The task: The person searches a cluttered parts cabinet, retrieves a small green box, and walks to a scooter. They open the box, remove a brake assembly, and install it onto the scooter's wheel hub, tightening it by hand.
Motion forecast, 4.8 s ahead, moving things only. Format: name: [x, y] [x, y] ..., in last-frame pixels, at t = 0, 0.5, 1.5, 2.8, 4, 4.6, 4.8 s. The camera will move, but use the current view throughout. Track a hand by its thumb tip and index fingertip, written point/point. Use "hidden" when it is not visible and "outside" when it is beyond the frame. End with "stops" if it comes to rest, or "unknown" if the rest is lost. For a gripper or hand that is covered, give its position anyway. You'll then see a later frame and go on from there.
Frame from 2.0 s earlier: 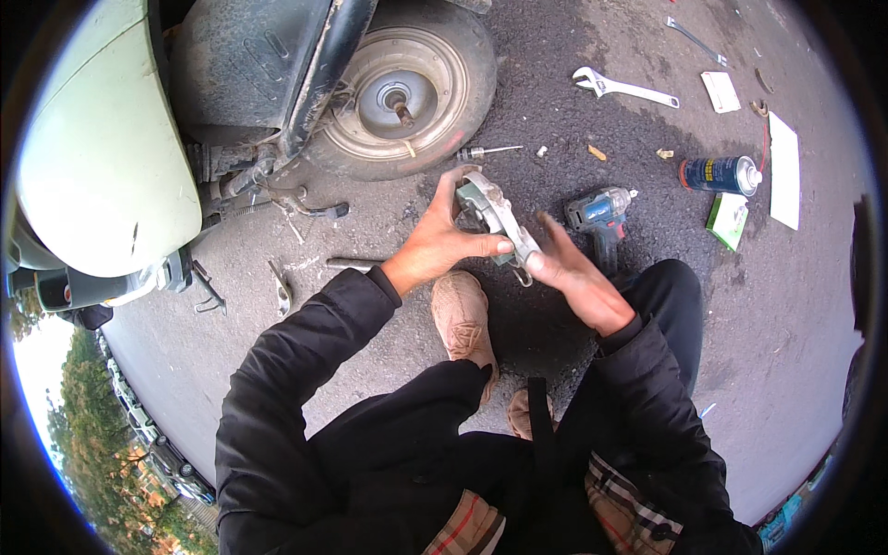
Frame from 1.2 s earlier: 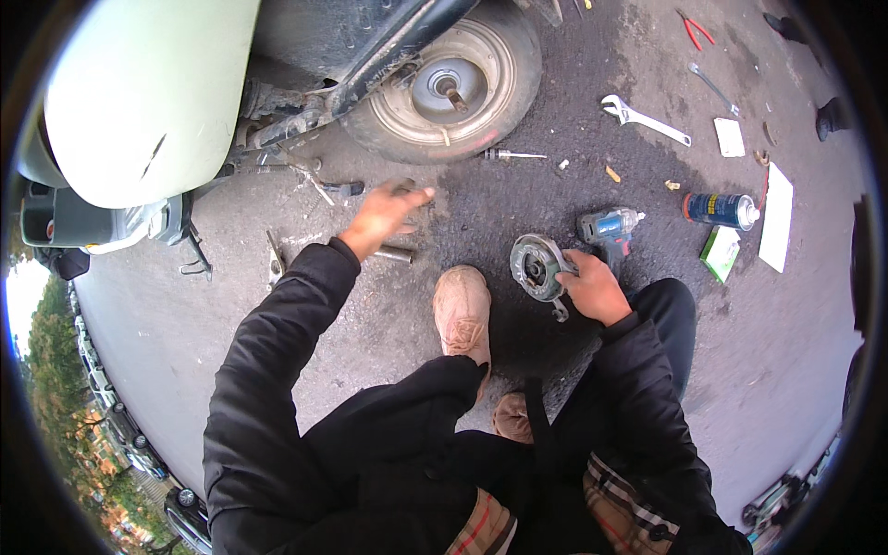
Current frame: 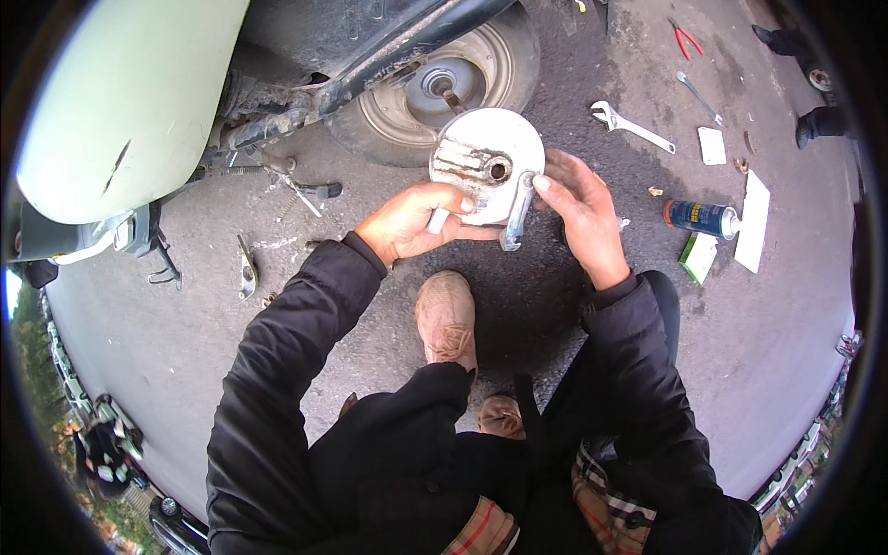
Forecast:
round metal drum brake assembly: [487, 166] [477, 136] [465, 118] [452, 102] [446, 95] stops
left hand: [467, 202]/[497, 172] [465, 184]/[463, 162] [454, 165]/[446, 147] [444, 136]/[436, 140] [433, 135]/[416, 136] [409, 130]/[396, 143] [413, 149]/[407, 162]
right hand: [539, 184]/[543, 156] [515, 152]/[518, 111] [502, 130]/[502, 88] [488, 102]/[500, 71] [478, 102]/[498, 85] [465, 111]/[488, 102] [476, 99]/[497, 86]

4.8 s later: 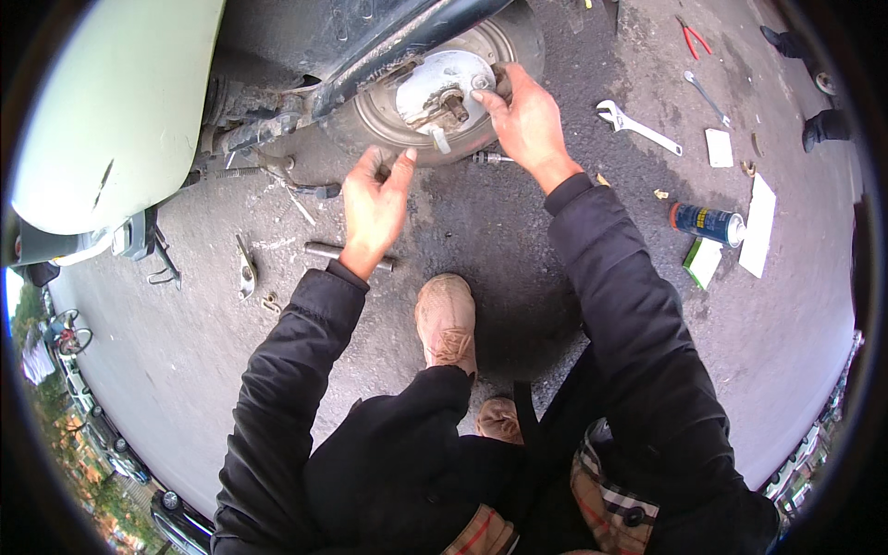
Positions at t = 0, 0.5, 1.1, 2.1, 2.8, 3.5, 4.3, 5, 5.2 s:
left hand: [412, 151]/[406, 164] [462, 172]/[433, 114] [456, 163]/[432, 111] [422, 320]/[416, 299] [356, 330]/[353, 329] [380, 283]/[383, 282] [400, 278]/[400, 271] [350, 355]/[315, 356] [358, 356]/[309, 365]
right hand: [477, 98]/[499, 84] [475, 111]/[495, 97] [483, 146]/[505, 117] [566, 267]/[567, 243] [559, 287]/[556, 265] [544, 292]/[550, 271] [546, 280]/[552, 260] [576, 241]/[595, 216] [584, 240]/[605, 211]

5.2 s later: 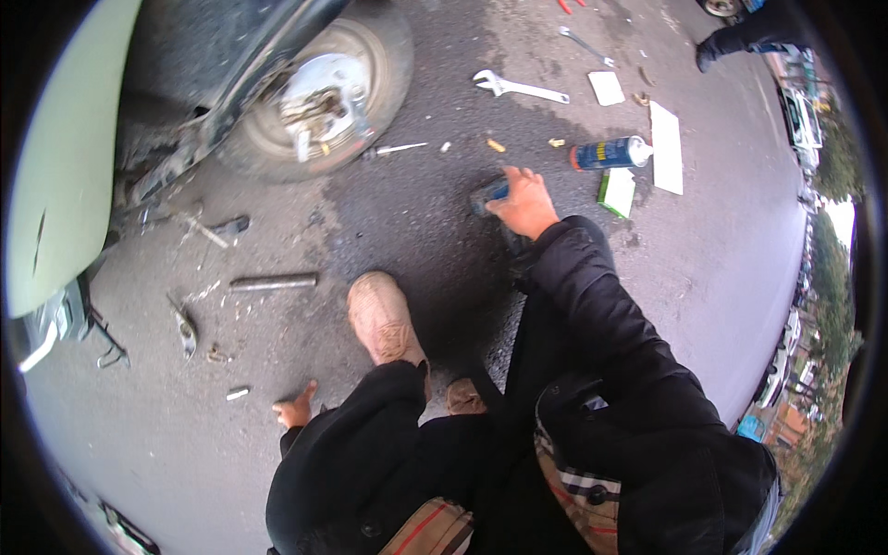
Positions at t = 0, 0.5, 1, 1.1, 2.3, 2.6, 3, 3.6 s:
small screwdriver: [391, 148] [391, 148] [391, 148] [391, 148] [378, 172] [395, 226] [424, 218] [300, 307]
left hand: [315, 385]/[273, 410] [324, 379]/[278, 408] [322, 379]/[280, 407] [321, 381]/[279, 408] [359, 280]/[347, 264] [354, 276]/[347, 247] [430, 252]/[426, 232] [320, 310]/[304, 312]
right hand: [491, 204]/[504, 172] [491, 204]/[500, 176] [411, 121]/[431, 83] [413, 115]/[431, 79] [389, 180]/[393, 171] [420, 191]/[422, 175] [449, 180]/[444, 171] [348, 280]/[333, 274]

